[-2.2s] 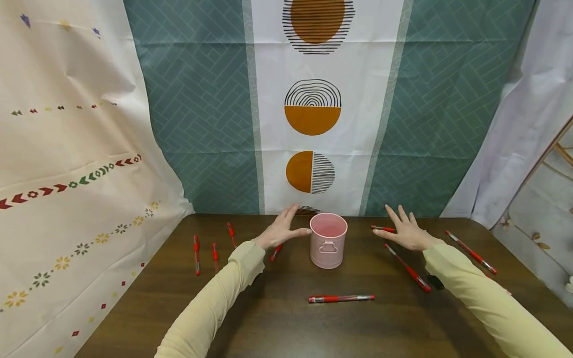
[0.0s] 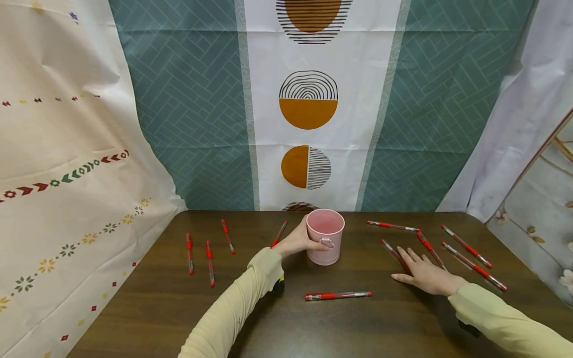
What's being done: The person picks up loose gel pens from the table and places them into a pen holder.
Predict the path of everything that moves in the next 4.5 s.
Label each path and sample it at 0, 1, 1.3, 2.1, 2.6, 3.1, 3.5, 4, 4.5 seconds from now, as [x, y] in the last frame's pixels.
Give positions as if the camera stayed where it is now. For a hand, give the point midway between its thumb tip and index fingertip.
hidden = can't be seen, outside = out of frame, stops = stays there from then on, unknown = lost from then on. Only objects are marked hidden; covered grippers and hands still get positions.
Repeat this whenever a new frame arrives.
red gel pen: [400, 260] [397, 255] [397, 244] [392, 223] [377, 207] [360, 205] [352, 211] [336, 214] [331, 214]
right hand: [394, 264] [405, 266] [406, 256] [397, 229] [385, 212] [367, 208] [354, 209] [337, 208] [329, 209]

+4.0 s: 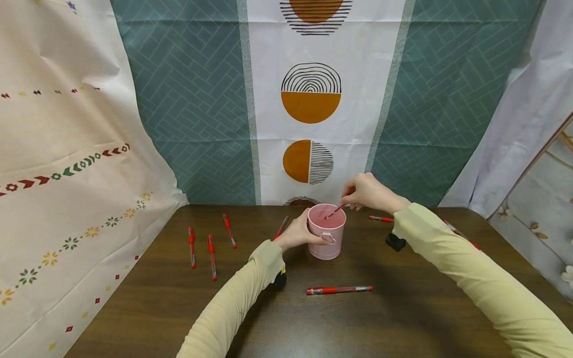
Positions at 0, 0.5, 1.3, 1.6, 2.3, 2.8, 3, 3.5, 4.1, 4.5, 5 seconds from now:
red gel pen: [338, 209] [332, 209] [324, 206] [319, 206] [318, 211] stops
right hand: [339, 203] [331, 204] [320, 198] [313, 195] [310, 200] [309, 202] [310, 202] [310, 195] [331, 183] [350, 180] [367, 181]

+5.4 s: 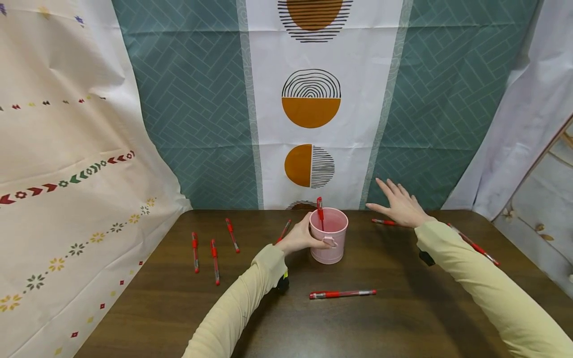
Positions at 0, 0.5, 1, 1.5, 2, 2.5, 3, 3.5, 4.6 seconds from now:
red gel pen: [389, 223] [389, 223] [389, 223] [389, 223] [391, 222] [391, 223] [388, 226] [391, 220] [363, 197]
right hand: [372, 192] [371, 200] [373, 211] [375, 217] [376, 223] [379, 225] [380, 229] [378, 218] [352, 195]

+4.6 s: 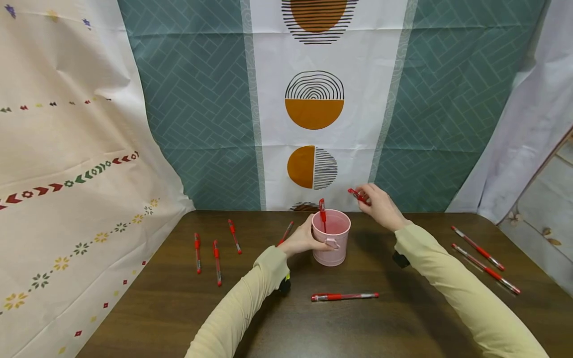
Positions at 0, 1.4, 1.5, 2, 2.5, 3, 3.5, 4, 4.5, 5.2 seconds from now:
red gel pen: [364, 199] [346, 191] [345, 193] [335, 204] [334, 210] [330, 216] [330, 218] [329, 219] [330, 219] [329, 223]
right hand: [355, 197] [345, 171] [344, 174] [333, 188] [330, 196] [327, 203] [325, 207] [324, 208] [325, 208] [335, 198]

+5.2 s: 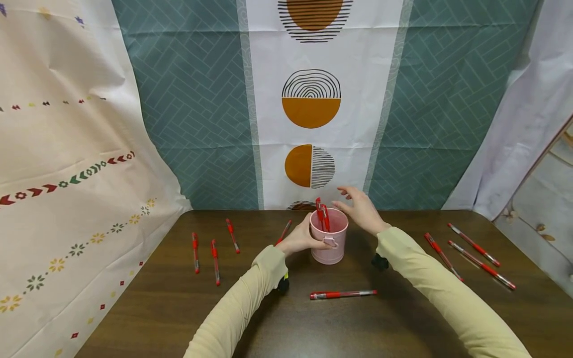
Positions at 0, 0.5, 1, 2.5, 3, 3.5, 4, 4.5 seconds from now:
red gel pen: [443, 257] [443, 257] hidden hidden hidden hidden [406, 216] [402, 213]
right hand: [333, 197] [354, 196] [388, 210] unknown

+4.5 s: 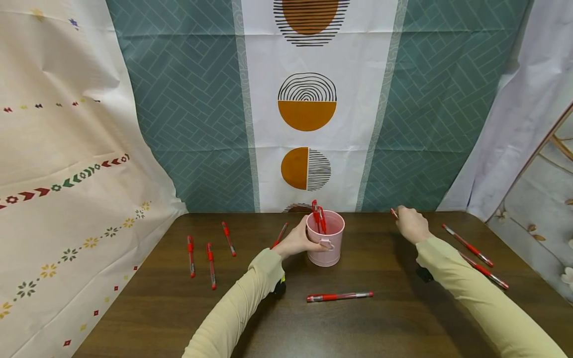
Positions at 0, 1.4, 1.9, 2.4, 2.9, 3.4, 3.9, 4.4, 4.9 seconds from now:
red gel pen: [397, 216] [379, 216] [367, 205] [360, 197] [352, 197] [343, 203] [336, 208] [333, 212] [332, 214]
right hand: [396, 219] [372, 196] [364, 185] [360, 179] [351, 179] [344, 182] [332, 191] [328, 197] [326, 201]

